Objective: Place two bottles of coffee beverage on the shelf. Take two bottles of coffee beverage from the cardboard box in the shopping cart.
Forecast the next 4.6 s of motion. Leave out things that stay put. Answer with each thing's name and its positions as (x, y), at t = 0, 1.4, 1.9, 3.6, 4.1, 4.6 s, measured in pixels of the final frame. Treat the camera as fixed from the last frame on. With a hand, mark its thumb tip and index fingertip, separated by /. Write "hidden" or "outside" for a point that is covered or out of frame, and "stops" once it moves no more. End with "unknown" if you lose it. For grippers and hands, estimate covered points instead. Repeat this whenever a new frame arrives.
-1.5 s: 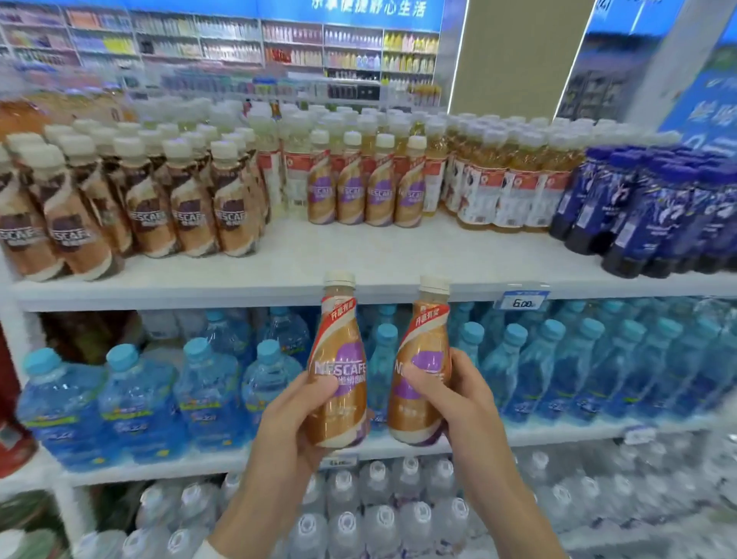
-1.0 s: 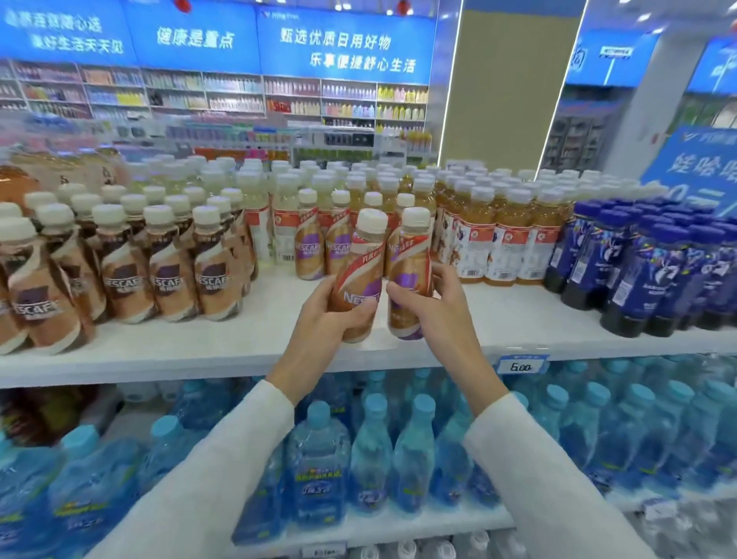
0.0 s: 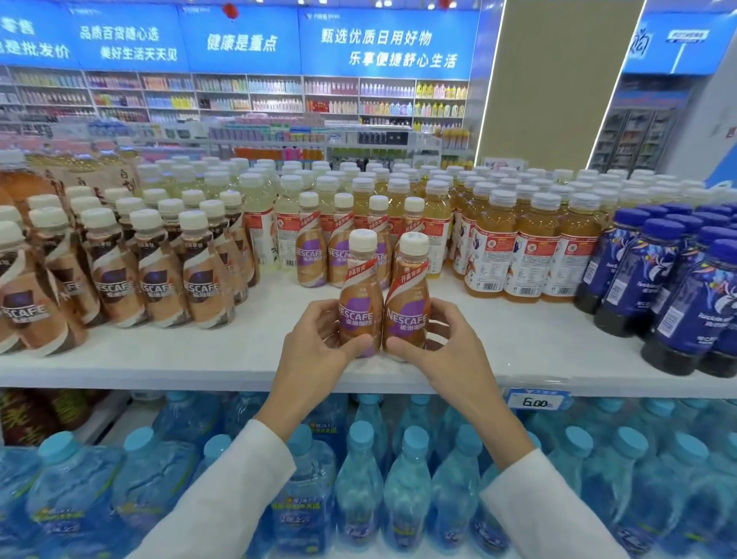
Nescafe coffee bottle with purple label: (360, 297) (309, 269) (298, 253) stops
Nescafe coffee bottle with purple label: (407, 300) (445, 249) (443, 249) (443, 293) hidden hidden
left hand: (375, 341)/(347, 304) (328, 300)/(307, 279) (317, 285)/(297, 264) outside unknown
right hand: (386, 341)/(415, 302) (429, 276)/(450, 254) (428, 275)/(450, 251) outside/(291, 539) unknown

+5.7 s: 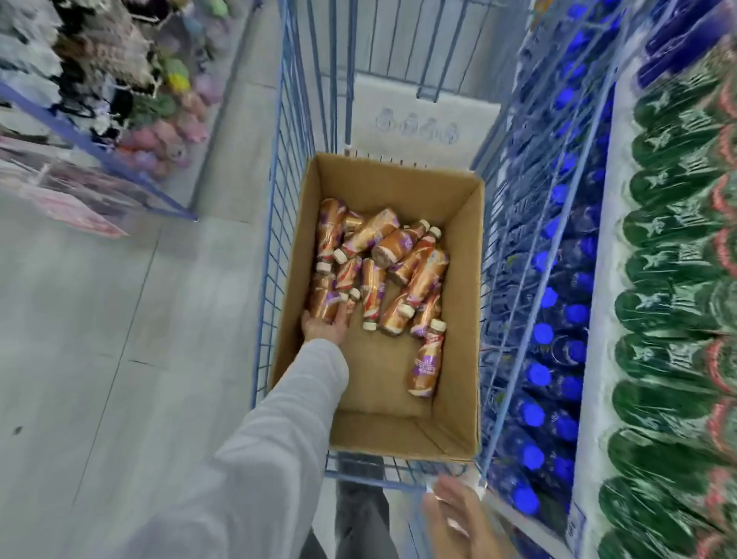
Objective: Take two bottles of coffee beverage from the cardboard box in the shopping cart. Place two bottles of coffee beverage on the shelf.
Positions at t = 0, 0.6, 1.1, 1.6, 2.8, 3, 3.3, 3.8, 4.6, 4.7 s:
Nescafe coffee bottle with purple label: (325, 302) (324, 378) (267, 391) (294, 370) hidden hidden hidden hidden hidden hidden
Nescafe coffee bottle with purple label: (426, 277) (426, 277) (417, 291) (417, 319) hidden hidden hidden hidden hidden hidden
left hand: (322, 296)/(316, 328) (342, 384)/(325, 372) (289, 395)/(271, 375) (320, 396)/(312, 362) unknown

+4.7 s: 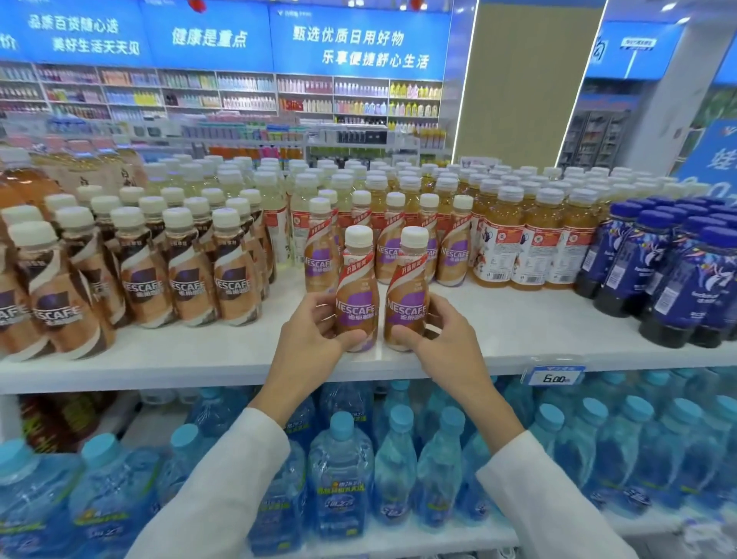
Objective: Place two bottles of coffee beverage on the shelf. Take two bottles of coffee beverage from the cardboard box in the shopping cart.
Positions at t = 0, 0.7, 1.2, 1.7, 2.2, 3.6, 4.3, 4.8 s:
Nescafe coffee bottle with purple label: (357, 290) (358, 266) (359, 249) stops
Nescafe coffee bottle with purple label: (407, 290) (397, 268) (393, 252) stops
left hand: (367, 336)/(341, 300) (375, 295)/(342, 277) (375, 276)/(343, 264) (375, 274)/(344, 260) (322, 280)/(303, 256) outside/(163, 543) unknown
right hand: (390, 329)/(410, 294) (385, 299)/(400, 275) (384, 280)/(404, 258) (384, 278)/(406, 257) (385, 279)/(405, 257) (294, 528)/(292, 484) unknown

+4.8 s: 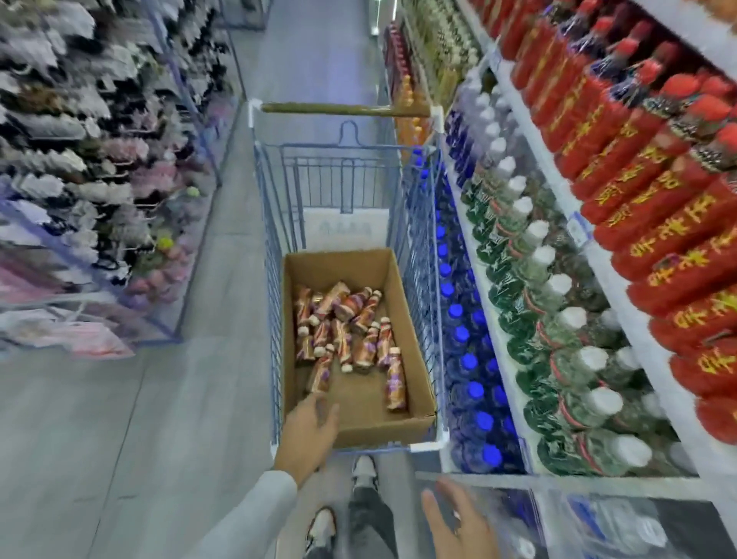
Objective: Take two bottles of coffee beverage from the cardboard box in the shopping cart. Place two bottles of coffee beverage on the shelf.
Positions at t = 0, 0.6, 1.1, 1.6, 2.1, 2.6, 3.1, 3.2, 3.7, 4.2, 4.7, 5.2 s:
Nescafe coffee bottle with purple label: (320, 372) (324, 363) (328, 371) (322, 384) (331, 356) (456, 405) outside hidden hidden hidden hidden hidden
Nescafe coffee bottle with purple label: (395, 380) (395, 380) (393, 372) (391, 380) (390, 362) (532, 445) outside hidden hidden hidden hidden hidden
left hand: (339, 405)/(330, 397) (330, 379)/(310, 376) (340, 385)/(325, 388) (336, 389)/(317, 393) (346, 363)/(328, 365) (468, 451)/(457, 428) unknown
right hand: (417, 510)/(424, 490) (394, 390)/(396, 380) (380, 379)/(399, 376) (375, 389)/(399, 380) (377, 361)/(395, 356) (523, 473)/(549, 449) unknown

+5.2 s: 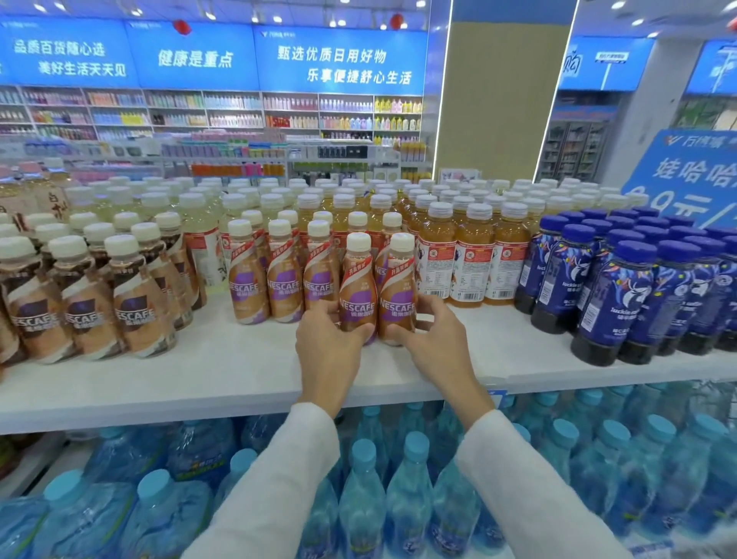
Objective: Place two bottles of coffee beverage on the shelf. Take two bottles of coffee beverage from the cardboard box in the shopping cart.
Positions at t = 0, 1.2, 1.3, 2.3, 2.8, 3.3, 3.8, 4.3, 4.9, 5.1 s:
Nescafe coffee bottle with purple label: (358, 288) (359, 271) (360, 271) hidden hidden hidden hidden hidden hidden hidden
Nescafe coffee bottle with purple label: (397, 290) (395, 271) (397, 272) hidden hidden hidden hidden hidden hidden hidden
left hand: (373, 322)/(344, 303) (371, 303)/(346, 297) (369, 306)/(344, 299) unknown
right hand: (385, 327)/(407, 295) (386, 307)/(402, 279) (389, 314)/(401, 287) outside outside outside outside outside outside outside

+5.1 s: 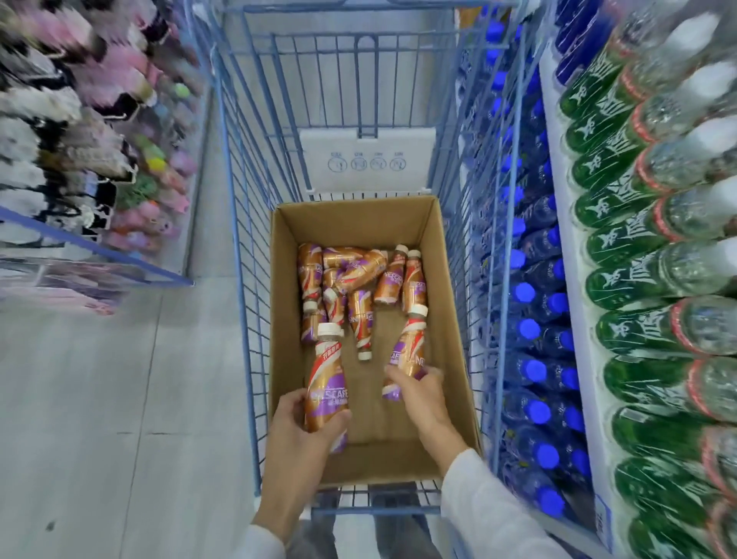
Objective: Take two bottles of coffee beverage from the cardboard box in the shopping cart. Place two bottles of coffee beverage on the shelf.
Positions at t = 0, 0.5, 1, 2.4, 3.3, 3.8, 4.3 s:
Nescafe coffee bottle with purple label: (328, 387) outside hidden hidden hidden hidden hidden
Nescafe coffee bottle with purple label: (405, 354) (527, 437) outside hidden hidden hidden hidden
left hand: (353, 413)/(315, 391) outside unknown
right hand: (386, 370)/(417, 368) outside unknown

